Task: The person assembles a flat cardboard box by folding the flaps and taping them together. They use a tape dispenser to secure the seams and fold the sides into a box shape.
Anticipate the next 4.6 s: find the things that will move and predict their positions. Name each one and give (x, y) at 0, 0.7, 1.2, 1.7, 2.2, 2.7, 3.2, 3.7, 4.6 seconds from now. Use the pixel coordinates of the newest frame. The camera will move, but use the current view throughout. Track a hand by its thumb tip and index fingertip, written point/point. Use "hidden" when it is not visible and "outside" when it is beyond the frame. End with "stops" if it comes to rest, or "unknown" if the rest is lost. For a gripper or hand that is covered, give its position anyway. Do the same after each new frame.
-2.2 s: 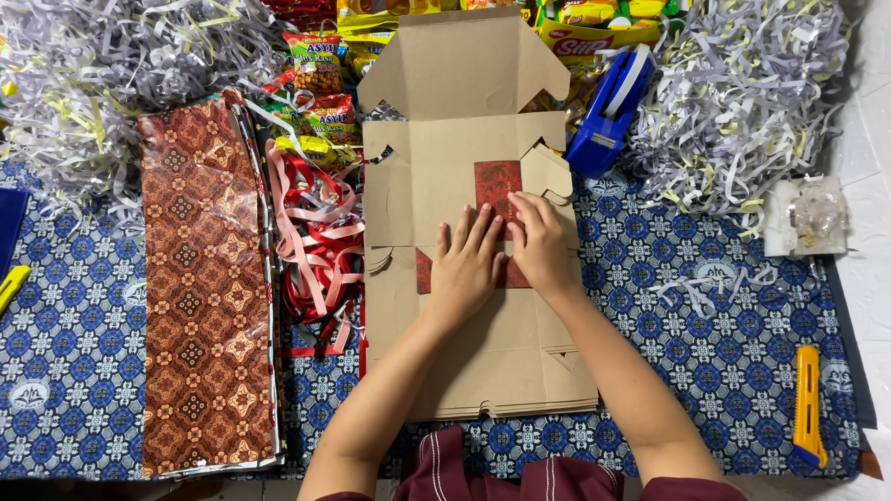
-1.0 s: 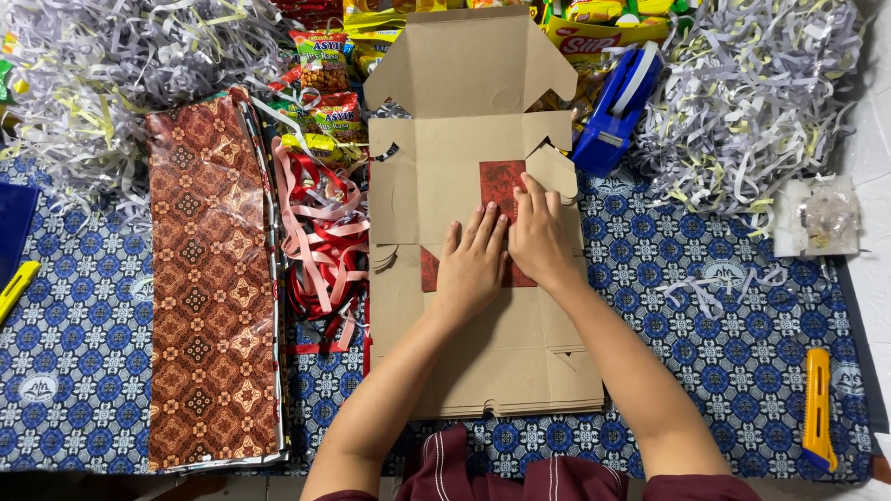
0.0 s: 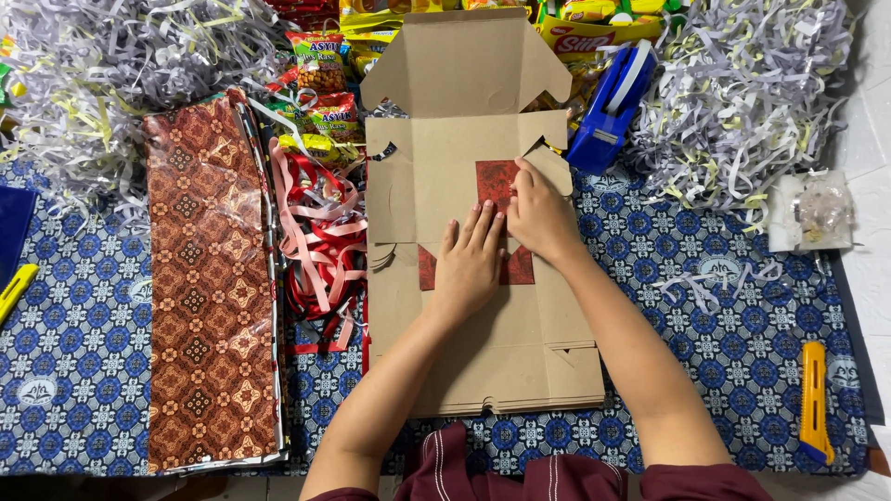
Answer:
right hand: (516, 203)/(516, 191) (510, 215)/(510, 170) (512, 204)/(525, 179) (516, 200)/(519, 175) stops

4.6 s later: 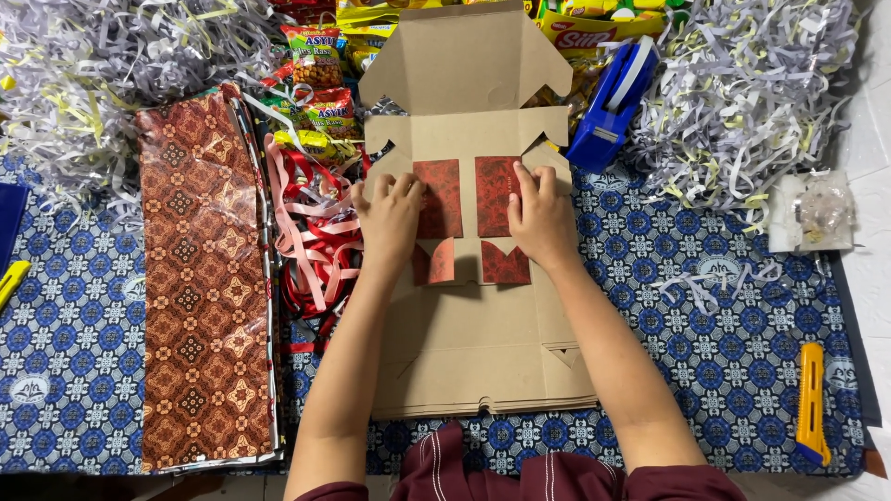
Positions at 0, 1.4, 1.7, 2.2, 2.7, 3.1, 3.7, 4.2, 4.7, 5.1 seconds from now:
brown cardboard box blank with red patterned flaps: (466, 157) (463, 159) (464, 158) (464, 160) (465, 160) (465, 160) (466, 158) (464, 160) (457, 147) (456, 199)
left hand: (414, 196)/(415, 194) (419, 233)/(417, 219) (418, 237)/(420, 202) (423, 242)/(418, 195) (424, 240)/(420, 178) (421, 237)/(414, 193) (423, 238)/(416, 208) (429, 235)/(425, 209) (411, 214)/(412, 180) (382, 225)/(396, 190)
right hand: (514, 199)/(514, 168) (512, 202)/(512, 172) (512, 201)/(512, 172) (513, 201)/(513, 174) (515, 200)/(515, 173) (514, 202)/(514, 172) (518, 200)/(519, 174) (512, 205)/(513, 187) (494, 217)/(502, 182) (450, 299)/(448, 261)

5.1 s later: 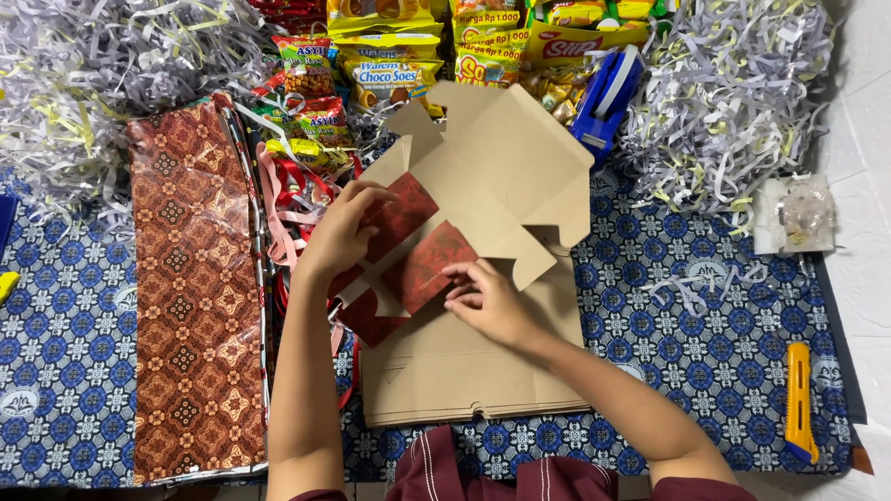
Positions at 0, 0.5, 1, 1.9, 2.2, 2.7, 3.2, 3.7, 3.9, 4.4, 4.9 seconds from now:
left hand: (380, 233)/(393, 198) (423, 226)/(446, 210) (469, 242)/(461, 220) (484, 265)/(465, 211) (483, 265)/(474, 242) (480, 263)/(474, 238) (478, 269)/(466, 228) (455, 250)/(465, 227) stops
right hand: (448, 305)/(445, 268) (471, 336)/(452, 321) (506, 298)/(502, 276) (490, 253)/(488, 234) (490, 254)/(490, 242) (486, 249)/(484, 227) (476, 252)/(477, 223) (473, 264)/(478, 225) (473, 264)/(478, 224) (473, 267)/(476, 225) (474, 259)/(479, 222)

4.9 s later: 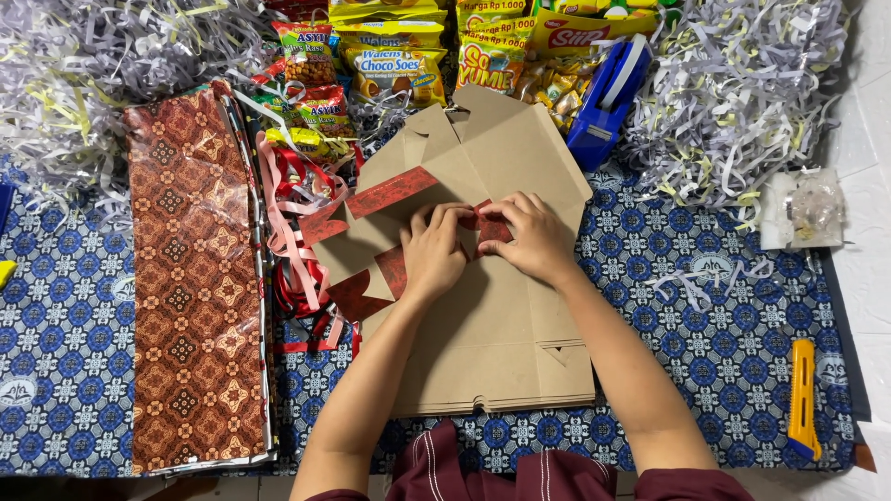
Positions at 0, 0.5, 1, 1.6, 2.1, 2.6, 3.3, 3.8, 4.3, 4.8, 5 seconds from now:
left hand: (455, 244)/(469, 223) (450, 247)/(468, 224) (462, 245)/(469, 224) (472, 230)/(449, 194) (474, 233)/(445, 194) stops
right hand: (478, 250)/(484, 213) (481, 246)/(483, 211) (497, 237)/(488, 208) (481, 195)/(470, 171) (481, 163)/(467, 124) (462, 182)/(451, 162) (460, 185)/(441, 168) (456, 188)/(440, 170) (452, 188)/(435, 175) stops

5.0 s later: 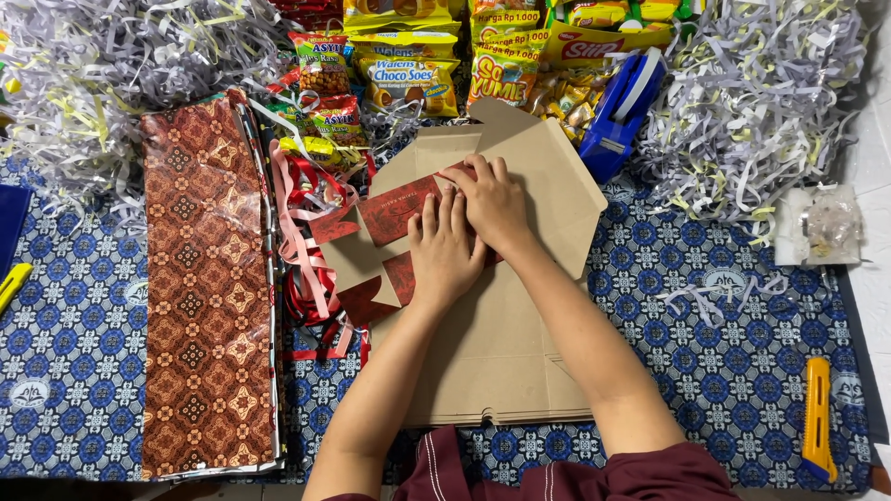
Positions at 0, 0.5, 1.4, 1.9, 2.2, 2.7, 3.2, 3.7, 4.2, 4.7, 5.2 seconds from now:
right hand: (461, 193)/(445, 178) (463, 190)/(451, 176) (470, 190)/(458, 169) (481, 192)/(465, 167) (482, 193)/(472, 162) (481, 193)/(474, 160) (482, 193)/(464, 166) (479, 194)/(461, 176) (476, 195)/(458, 175) (465, 197)/(452, 177) (466, 195)/(447, 179)

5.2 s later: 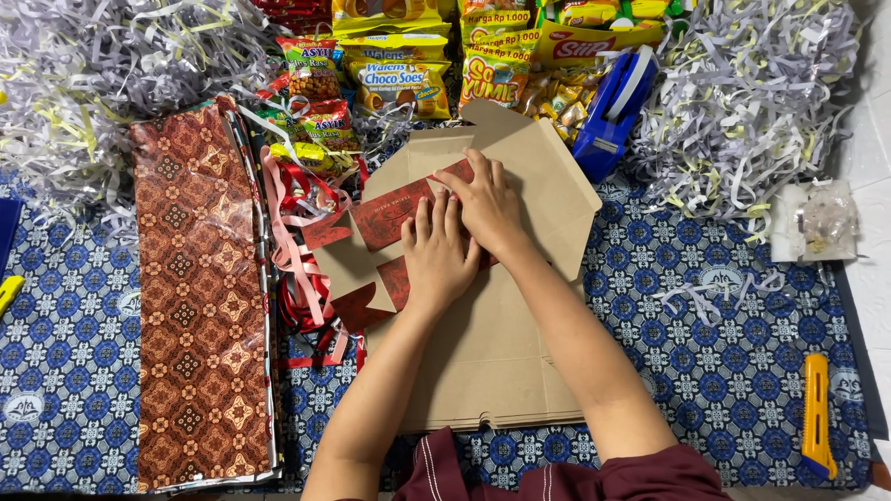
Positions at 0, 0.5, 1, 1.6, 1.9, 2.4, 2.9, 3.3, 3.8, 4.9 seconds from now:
left hand: (474, 245)/(453, 202) (475, 245)/(452, 204) (475, 238)/(457, 197) (481, 242)/(495, 232) (487, 248)/(496, 243) (505, 269)/(497, 252) (501, 256)/(503, 258) (515, 291)/(512, 257) (518, 287)/(519, 253) (523, 287)/(530, 246)
right hand: (460, 195)/(441, 180) (458, 199)/(434, 186) (507, 206)/(481, 178) (547, 314)/(512, 274) (540, 295)/(528, 276) (534, 253)/(545, 219) (539, 246)/(530, 242) (532, 248)/(527, 244) (534, 267)/(527, 258) (560, 245)/(544, 252)

